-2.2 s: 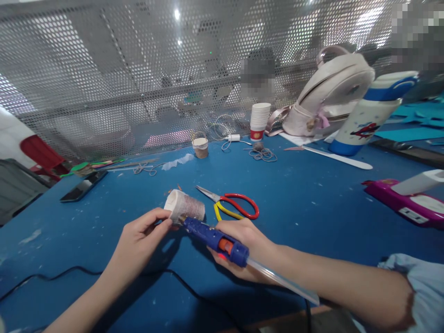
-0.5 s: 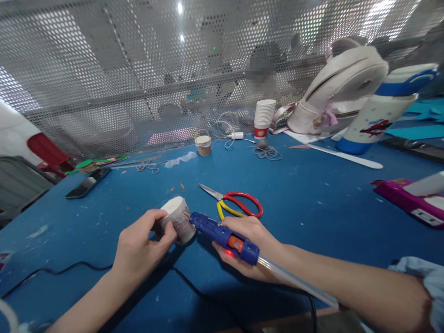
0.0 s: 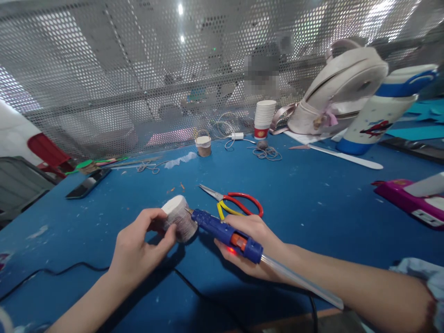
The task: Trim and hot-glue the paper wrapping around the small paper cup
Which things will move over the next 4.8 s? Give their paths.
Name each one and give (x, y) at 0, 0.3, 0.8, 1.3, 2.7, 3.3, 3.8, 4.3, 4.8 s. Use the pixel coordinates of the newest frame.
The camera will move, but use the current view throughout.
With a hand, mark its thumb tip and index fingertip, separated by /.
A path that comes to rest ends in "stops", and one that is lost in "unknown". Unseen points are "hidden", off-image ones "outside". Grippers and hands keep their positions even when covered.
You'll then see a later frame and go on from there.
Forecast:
left hand: (172, 223)/(166, 218) (169, 221)/(166, 218) (165, 224)/(168, 217) (166, 224)/(179, 213) (176, 228)/(180, 215) (169, 220)/(164, 203) (167, 215)/(165, 208) (168, 212)/(173, 200) (172, 211)/(173, 198)
right hand: (222, 248)/(229, 249) (222, 246)/(228, 248) (221, 247)/(227, 247) (220, 246)/(227, 246) (220, 245)/(228, 246) (221, 245)/(226, 245) (221, 246)/(229, 246) (218, 240)/(223, 244) (216, 251)/(220, 248)

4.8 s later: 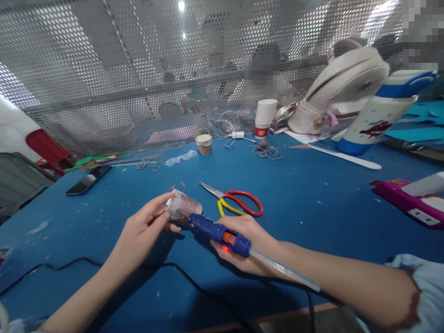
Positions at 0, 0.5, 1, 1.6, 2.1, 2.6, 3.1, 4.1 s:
left hand: (173, 208)/(174, 195) (175, 211)/(178, 199) (179, 213)/(178, 202) stops

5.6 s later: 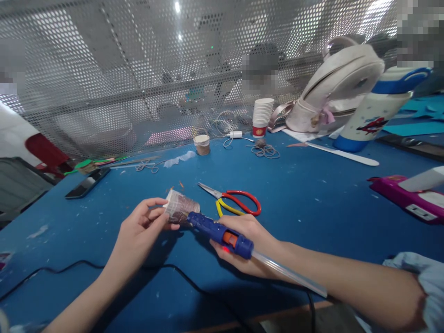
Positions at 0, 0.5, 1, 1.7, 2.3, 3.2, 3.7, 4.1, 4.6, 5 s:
small wrapped paper cup: (182, 207) (179, 211) (174, 210) (167, 204) (167, 204) (178, 205) (182, 203) (186, 204) stops
blue hot glue gun: (221, 234) (221, 233) (221, 233) (221, 233) (221, 232) (225, 216) (214, 231) (213, 231) (214, 230) (212, 235)
left hand: (173, 209)/(165, 203) (171, 216)/(164, 212) (168, 221)/(171, 221) (166, 217)/(175, 211) (164, 217)/(175, 207) (171, 217)/(177, 206) (167, 206)/(165, 205) (173, 209)/(169, 207) stops
right hand: (216, 246)/(222, 246) (215, 247)/(222, 244) (217, 245)/(223, 244) (216, 245)/(223, 243) (215, 243)/(223, 244) (217, 228)/(225, 230) (211, 245)/(211, 237) (209, 244)/(210, 238) (212, 242)/(215, 242) (212, 246)/(217, 246)

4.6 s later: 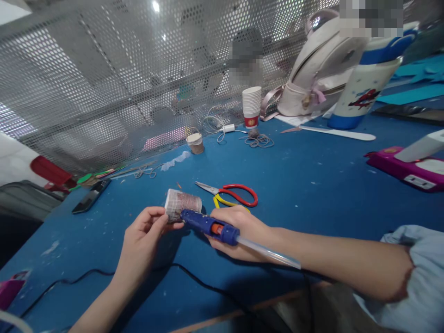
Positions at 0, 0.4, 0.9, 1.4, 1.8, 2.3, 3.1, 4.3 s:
small wrapped paper cup: (183, 205) (185, 206) (180, 207) (176, 211) (174, 212) (175, 207) (151, 199) (160, 201)
blue hot glue gun: (211, 227) (209, 232) (212, 222) (213, 222) (213, 222) (217, 215) (199, 237) (196, 236)
scissors with red and yellow handles: (225, 194) (225, 194) (225, 194) (225, 194) (225, 194) (225, 194) (225, 194) (228, 183)
left hand: (171, 211)/(168, 213) (171, 212)/(168, 213) (171, 210)/(166, 212) (169, 217)/(162, 221) (167, 219)/(160, 223) (168, 207)/(163, 213) (139, 196)/(146, 200) (150, 195)/(156, 194)
right hand: (211, 238)/(214, 238) (212, 242)/(216, 241) (211, 233)/(212, 233) (211, 234)/(215, 235) (211, 233)/(214, 233) (213, 225)/(218, 225) (220, 240)/(214, 230) (230, 202)/(224, 181)

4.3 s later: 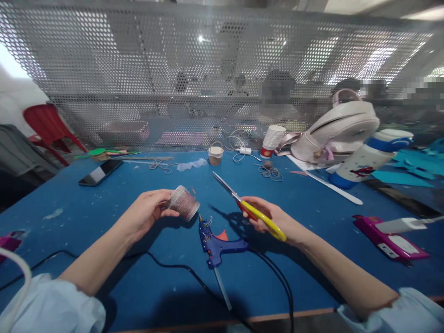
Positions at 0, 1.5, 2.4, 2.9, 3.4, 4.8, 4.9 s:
small wrapped paper cup: (184, 203) (189, 199) (190, 203) (190, 204) (190, 207) stops
scissors with red and yellow handles: (247, 205) (236, 230) (233, 215) stops
left hand: (178, 196)/(180, 195) (178, 208)/(173, 200) (180, 208)/(176, 200) (180, 208)/(177, 200) (181, 209)/(177, 202) (182, 211)/(181, 204) (183, 212)/(181, 205)
right hand: (248, 224)/(239, 201) (230, 243)/(222, 221) (232, 218)/(227, 202) stops

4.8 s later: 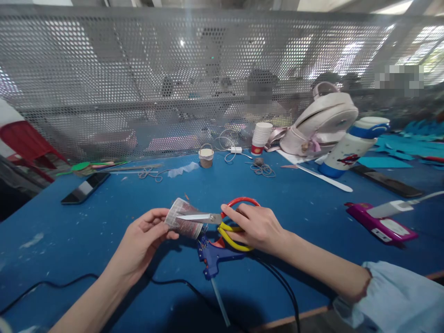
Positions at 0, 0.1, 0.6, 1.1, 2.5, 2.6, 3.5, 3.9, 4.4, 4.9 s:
small wrapped paper cup: (185, 218) (184, 219) (189, 232) (189, 243) (188, 254) (188, 255) (174, 216) (165, 204) (171, 207) (170, 210)
scissors with red and yellow handles: (228, 220) (228, 220) (231, 217) (232, 222) (231, 226) (230, 226) (223, 224) (235, 200) (237, 203) (246, 207)
left hand: (173, 221)/(172, 213) (175, 222)/(173, 215) (178, 230)/(179, 221) (179, 237)/(182, 228) (180, 244)/(186, 236) (180, 245)/(186, 235) (165, 219)/(168, 207) (156, 202)/(156, 202) (163, 205)/(160, 207) (166, 208)/(164, 208)
right hand: (227, 226)/(223, 207) (227, 226)/(222, 208) (231, 221)/(224, 204) (233, 226)/(223, 208) (236, 228)/(224, 214) (236, 228)/(226, 214) (230, 224)/(219, 215) (235, 206)/(232, 188) (240, 206)/(236, 199) (171, 213)/(169, 209)

